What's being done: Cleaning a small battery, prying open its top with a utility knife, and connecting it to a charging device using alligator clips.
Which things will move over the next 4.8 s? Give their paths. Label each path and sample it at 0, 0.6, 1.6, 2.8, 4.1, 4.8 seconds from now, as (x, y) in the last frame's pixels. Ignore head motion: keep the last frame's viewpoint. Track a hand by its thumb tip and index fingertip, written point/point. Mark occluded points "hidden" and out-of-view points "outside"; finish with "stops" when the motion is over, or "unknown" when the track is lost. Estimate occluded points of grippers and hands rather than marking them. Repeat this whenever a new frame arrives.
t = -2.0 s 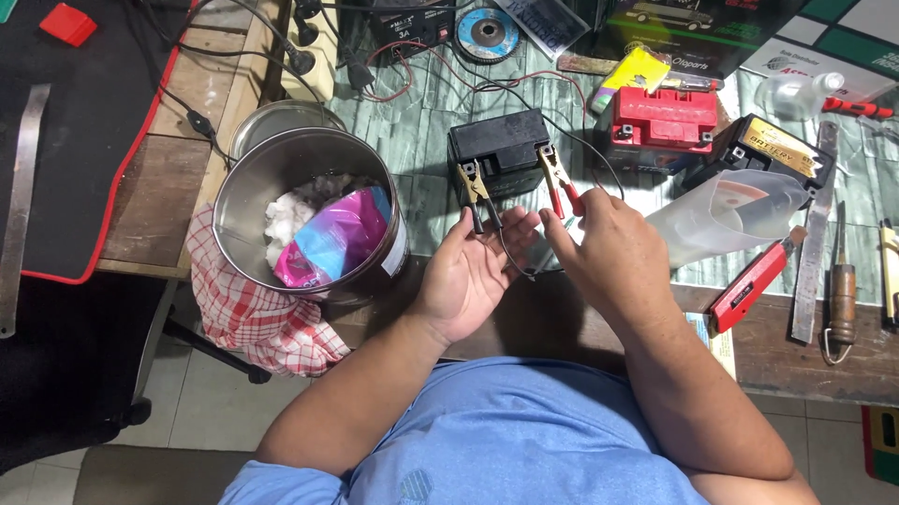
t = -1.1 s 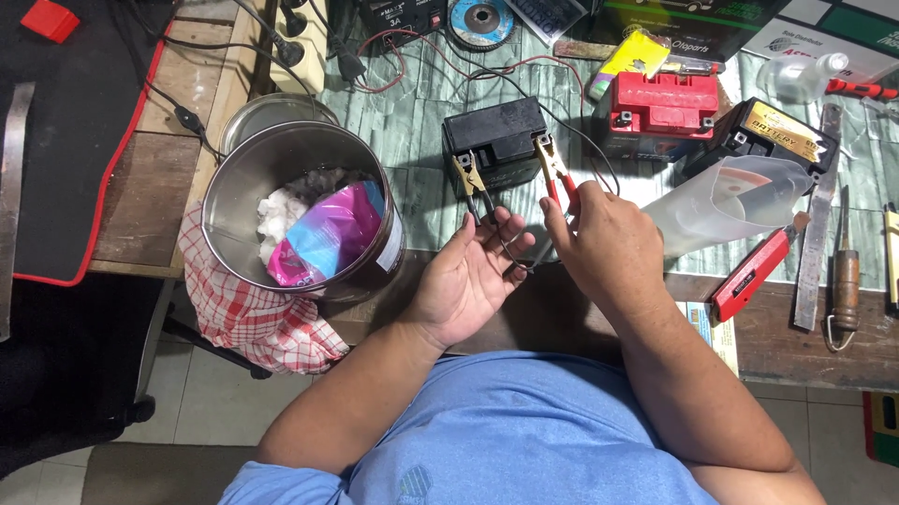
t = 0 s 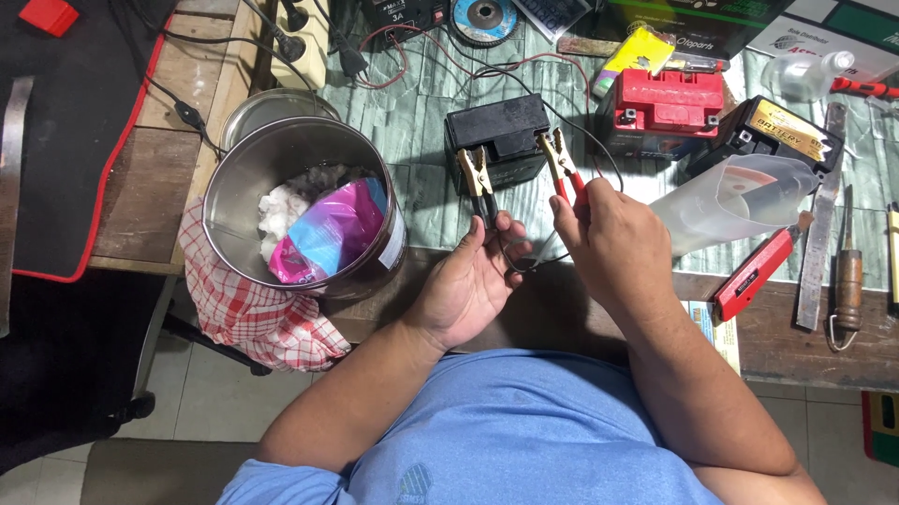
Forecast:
black-handled alligator clip: (479, 182) (490, 194) (490, 188) (459, 164) hidden (402, 98)
red-handled alligator clip: (560, 164) (563, 162) (572, 156) (637, 107) outside (529, 68)
left hand: (475, 216)/(504, 224) (484, 227)/(528, 223) (486, 224)/(530, 214) (473, 221)/(503, 191) (411, 6)/outside (403, 120)/(377, 85)
right hand: (560, 195)/(582, 210) (556, 197)/(587, 211) (561, 190)/(586, 210) (644, 158)/(620, 130) (610, 20)/outside (546, 79)/(543, 39)

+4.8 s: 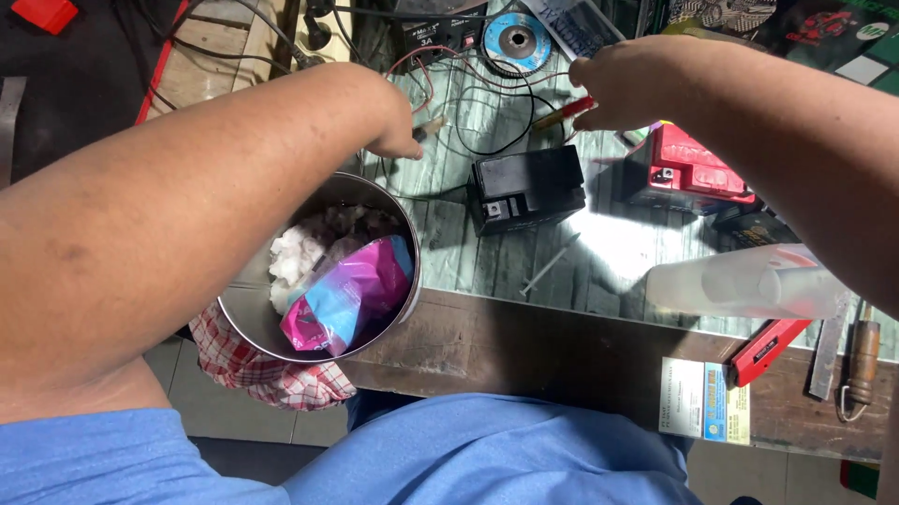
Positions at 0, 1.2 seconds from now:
small black battery: (528, 188) (496, 194)
left hand: (425, 155)/(399, 111) (387, 335)/(203, 309)
right hand: (580, 123)/(579, 78) (535, 201)/(522, 124)

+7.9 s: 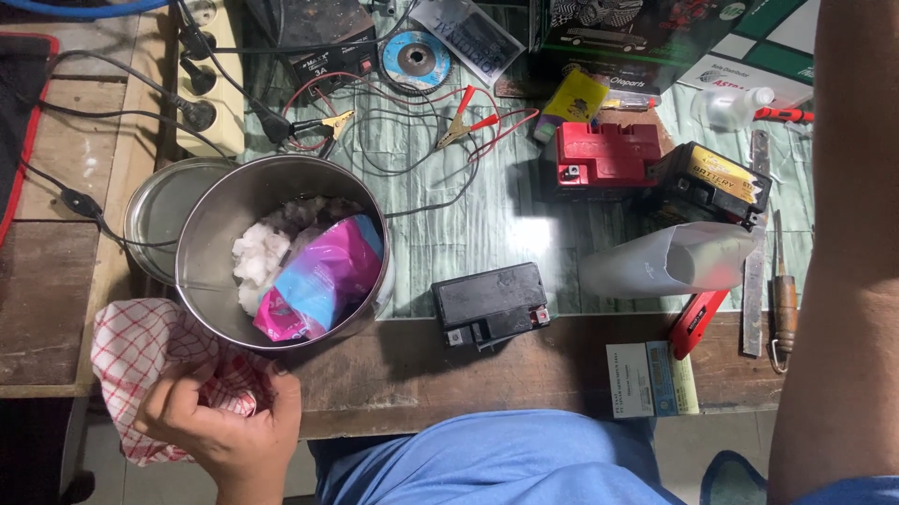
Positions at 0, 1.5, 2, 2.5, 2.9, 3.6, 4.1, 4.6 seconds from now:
red and white checkered cloth: (171, 370) (172, 371) (169, 372) (174, 371) (191, 390) stops
thin syringe: (508, 338) (508, 338) (508, 338) (508, 338) (508, 338) (508, 338) (530, 339) (594, 324)
left hand: (269, 369)/(202, 382) (268, 372)/(201, 382) (269, 374)/(203, 383) (276, 384)/(218, 361) (404, 424)/(390, 394) (513, 349)/(520, 298) (515, 339)/(529, 289) (522, 344)/(530, 278)

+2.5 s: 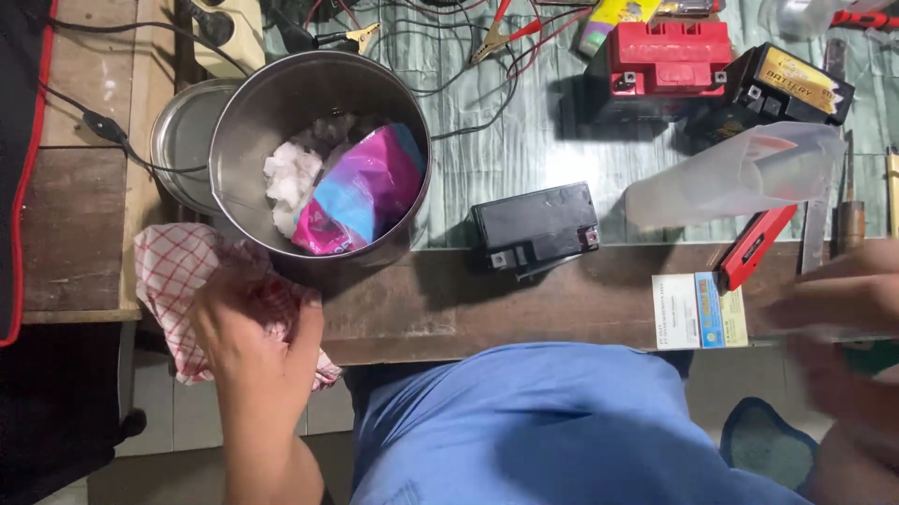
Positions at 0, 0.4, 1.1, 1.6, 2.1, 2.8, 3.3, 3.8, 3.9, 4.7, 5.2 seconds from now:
small black battery: (535, 229) (535, 229) (544, 228) (540, 227) (541, 231) (544, 275) (545, 279) (543, 278) (544, 278) (533, 291) (534, 295)
red and white checkered cloth: (211, 295) (228, 314) stops
thin syringe: (552, 265) (552, 265) (552, 265) (567, 268) (635, 252) (597, 229) stops
wooden-handled pointed tool: (850, 213) (850, 213) (850, 213) (850, 213) (850, 213) (850, 213) (850, 213) (856, 216) (854, 215) outside (834, 295)
left hand: (312, 308)/(253, 283) (443, 342)/(428, 313) (554, 270)/(567, 209) (554, 263)/(573, 206) (562, 267)/(576, 190) (566, 310)/(569, 234) (572, 313)/(563, 234) (573, 316)/(560, 235) (575, 316)/(561, 235) (555, 333)/(560, 235) (554, 333)/(550, 237)
right hand: (725, 351)/(716, 320) (607, 305)/(605, 253) (607, 282)/(610, 236) (591, 284)/(594, 275) (659, 277)/(678, 278) (765, 241)/(781, 263) outside (862, 230)/(869, 215) (865, 232)/(883, 216) outside outside

